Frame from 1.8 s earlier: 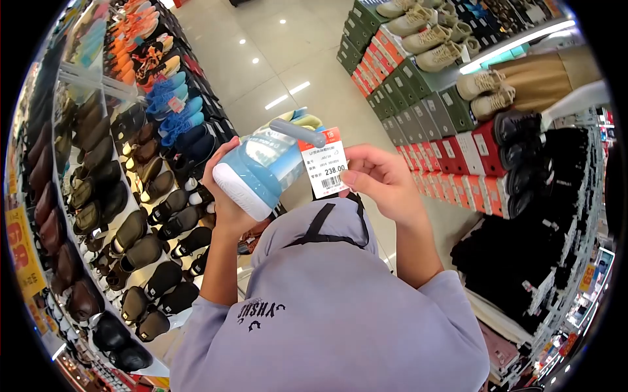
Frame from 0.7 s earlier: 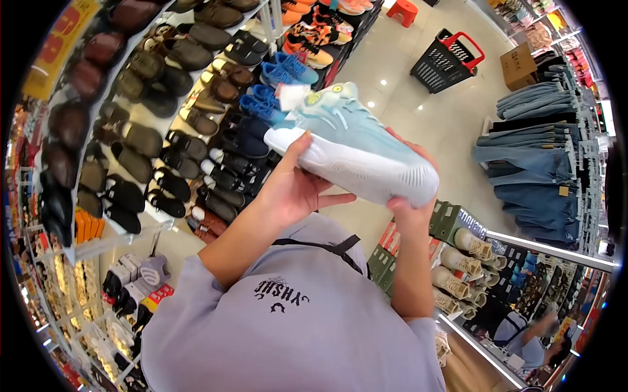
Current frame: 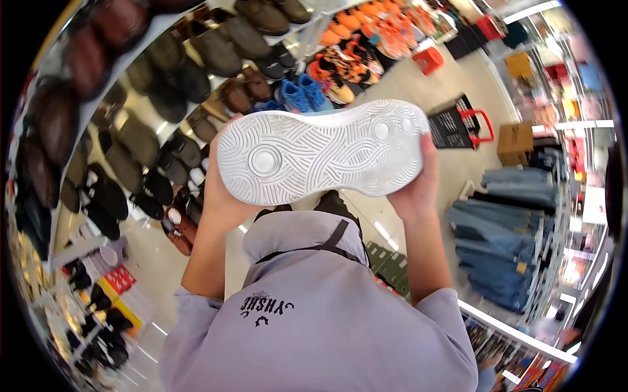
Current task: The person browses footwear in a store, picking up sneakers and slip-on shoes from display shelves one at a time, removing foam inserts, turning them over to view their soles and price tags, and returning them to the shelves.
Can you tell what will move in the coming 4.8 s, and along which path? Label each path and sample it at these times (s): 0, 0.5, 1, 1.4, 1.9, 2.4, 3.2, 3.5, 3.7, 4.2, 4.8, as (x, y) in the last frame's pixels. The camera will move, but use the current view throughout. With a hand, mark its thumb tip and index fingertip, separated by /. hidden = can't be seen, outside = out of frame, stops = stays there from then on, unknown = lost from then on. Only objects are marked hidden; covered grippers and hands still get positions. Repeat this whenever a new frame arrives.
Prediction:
light blue basketball sneaker: (322, 152) (284, 160) (372, 116) (426, 102) (431, 93) (409, 45) outside outside outside outside outside
left hand: (292, 198)/(234, 114) (195, 188)/(229, 185) (305, 101)/(336, 129) (414, 78)/(393, 67) (422, 65)/(409, 64) (388, 20)/(385, 24) (347, 86)/(345, 90) (359, 165)/(356, 169) (375, 143)/(374, 147) (391, 115)/(387, 120) (403, 117)/(399, 120)
right hand: (429, 133)/(394, 121) (366, 98)/(338, 79) (429, 75)/(402, 81) (464, 107)/(445, 107) (464, 115)/(455, 123) (445, 76)/(431, 70) outside outside outside outside/(363, 1) outside

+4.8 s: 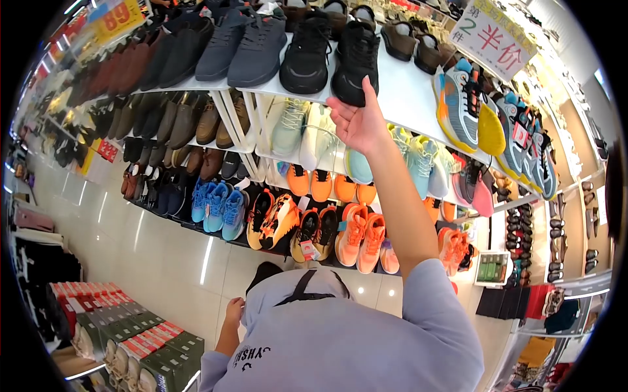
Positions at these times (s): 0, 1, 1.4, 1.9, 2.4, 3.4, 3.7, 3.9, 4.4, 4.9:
black sneaker: (355, 63) (181, 345) (172, 370) (171, 389) (139, 370) (97, 288) (84, 287) (78, 297) (69, 309) (44, 277)
white foam shoe insert: hidden (201, 353) (182, 367) (173, 384) (149, 365) hidden hidden hidden (50, 275) (50, 232)
left hand: (240, 299)/(241, 298) (147, 354)/(162, 320) outside/(167, 362) outside/(163, 384) (145, 383)/(122, 355) (84, 296)/(84, 287) (70, 292)/(72, 284) (67, 300)/(69, 294) (63, 310)/(70, 306) (40, 281)/(41, 272)
right hand: (370, 78)/(334, 101) (254, 370)/(249, 370) (196, 354)/(187, 334) (168, 361)/(162, 358) (146, 349)/(134, 350) (101, 293)/(94, 292) (87, 295)/(82, 294) (80, 304)/(74, 301) (49, 276)/(44, 257) (45, 228)/(48, 214)

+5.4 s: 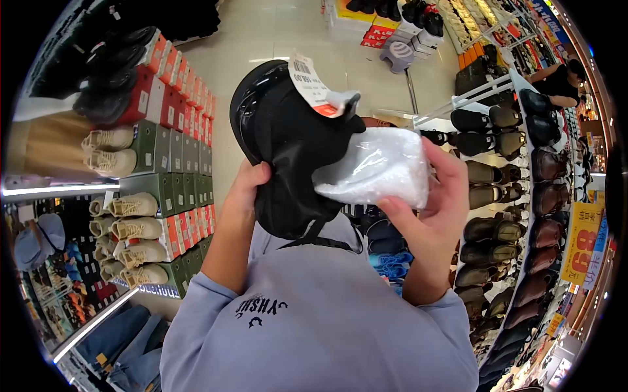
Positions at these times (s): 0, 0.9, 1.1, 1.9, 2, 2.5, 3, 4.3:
black sneaker: (289, 152) (322, 58) (322, 60) (352, 165) (349, 186) (361, 284) (358, 330) (379, 384)
white foam shoe insert: (375, 169) (335, 81) hidden hidden hidden hidden hidden hidden
left hand: (261, 164)/(294, 127) (300, 46)/(327, 52) (302, 47)/(333, 53) (343, 171)/(360, 131) (345, 190)/(357, 151) (353, 287)/(380, 257) (349, 335)/(381, 317) (363, 389)/(381, 383)
right hand: (381, 200)/(427, 141) (321, 102)/(345, 71) (297, 109)/(323, 84) (368, 223)/(394, 226) (360, 241)/(391, 244) (358, 345)/(380, 341) (345, 378)/(371, 377) outside

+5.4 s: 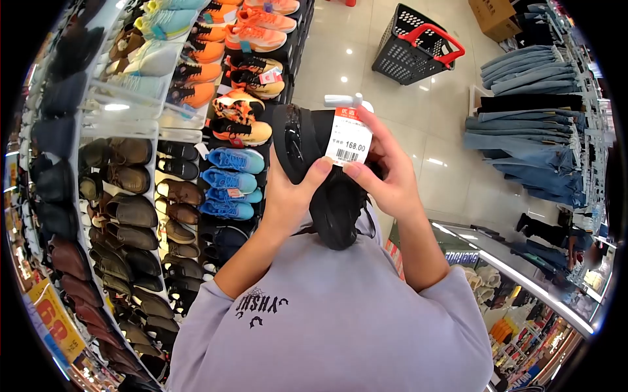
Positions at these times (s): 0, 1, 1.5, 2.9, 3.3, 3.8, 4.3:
black sneaker: (324, 174) (414, 71) outside outside outside outside outside
left hand: (326, 162)/(304, 136) (415, 56)/(387, 45) outside outside outside outside outside/(201, 8)
right hand: (348, 168)/(359, 110) (436, 60)/(430, 27) (400, 28)/(385, 3) outside outside outside outside

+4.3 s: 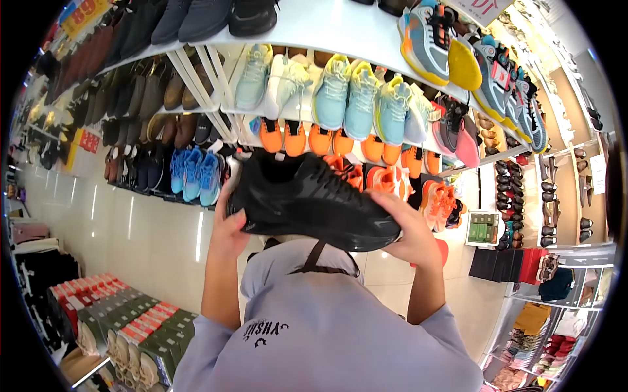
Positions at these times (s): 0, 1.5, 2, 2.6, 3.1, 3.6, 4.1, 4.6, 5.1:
black sneaker: (309, 203) outside (285, 2) (285, 2) (285, 2) (285, 2) hidden hidden hidden
dark brown leather slip-on shoe: hidden (154, 90) (154, 90) (154, 90) (154, 90) (154, 89) (114, 131) (55, 193) (54, 197)
left hand: (244, 217)/(240, 175) (181, 248)/(182, 244) (167, 240)/(170, 235) (119, 268)/(122, 266) (92, 231)/(96, 229) (80, 212)/(85, 211) (67, 195)/(71, 195) (43, 203)/(60, 178) (56, 214)/(68, 204)
right hand: (369, 244)/(372, 196) (288, 10)/(307, 20) (253, 161)/(253, 155) (154, 230)/(159, 222) (138, 135)/(145, 139) (147, 106)/(152, 109) (109, 156)/(116, 154) (70, 223)/(76, 214) (52, 209)/(52, 202)

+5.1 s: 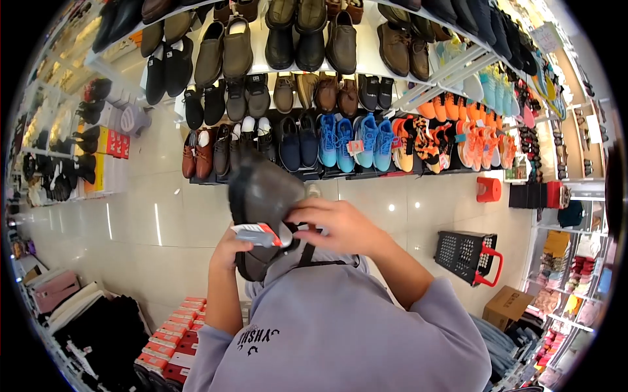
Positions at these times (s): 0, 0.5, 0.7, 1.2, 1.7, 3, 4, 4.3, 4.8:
dark brown leather slip-on shoe: (263, 211) (298, 204) (320, 188) (314, 189) (262, 220) (141, 315) (71, 204) (62, 184) (56, 180)
white foam shoe insert: hidden hidden hidden hidden (285, 218) (141, 267) (107, 173) (91, 166) (81, 167)
left hand: (250, 249)/(257, 217) (283, 220)/(285, 210) (305, 200)/(306, 195) (304, 200)/(308, 198) (245, 226)/(264, 219) (138, 325)/(142, 290) (74, 220)/(81, 202) (67, 192)/(70, 182) (59, 190)/(62, 180)
right hand: (300, 236)/(293, 220) (331, 225)/(327, 222) (353, 211)/(342, 212) (354, 200)/(341, 195) (304, 217)/(272, 206) (147, 269)/(134, 245) (105, 174)/(115, 159) (90, 169)/(98, 152) (85, 176)/(80, 169)

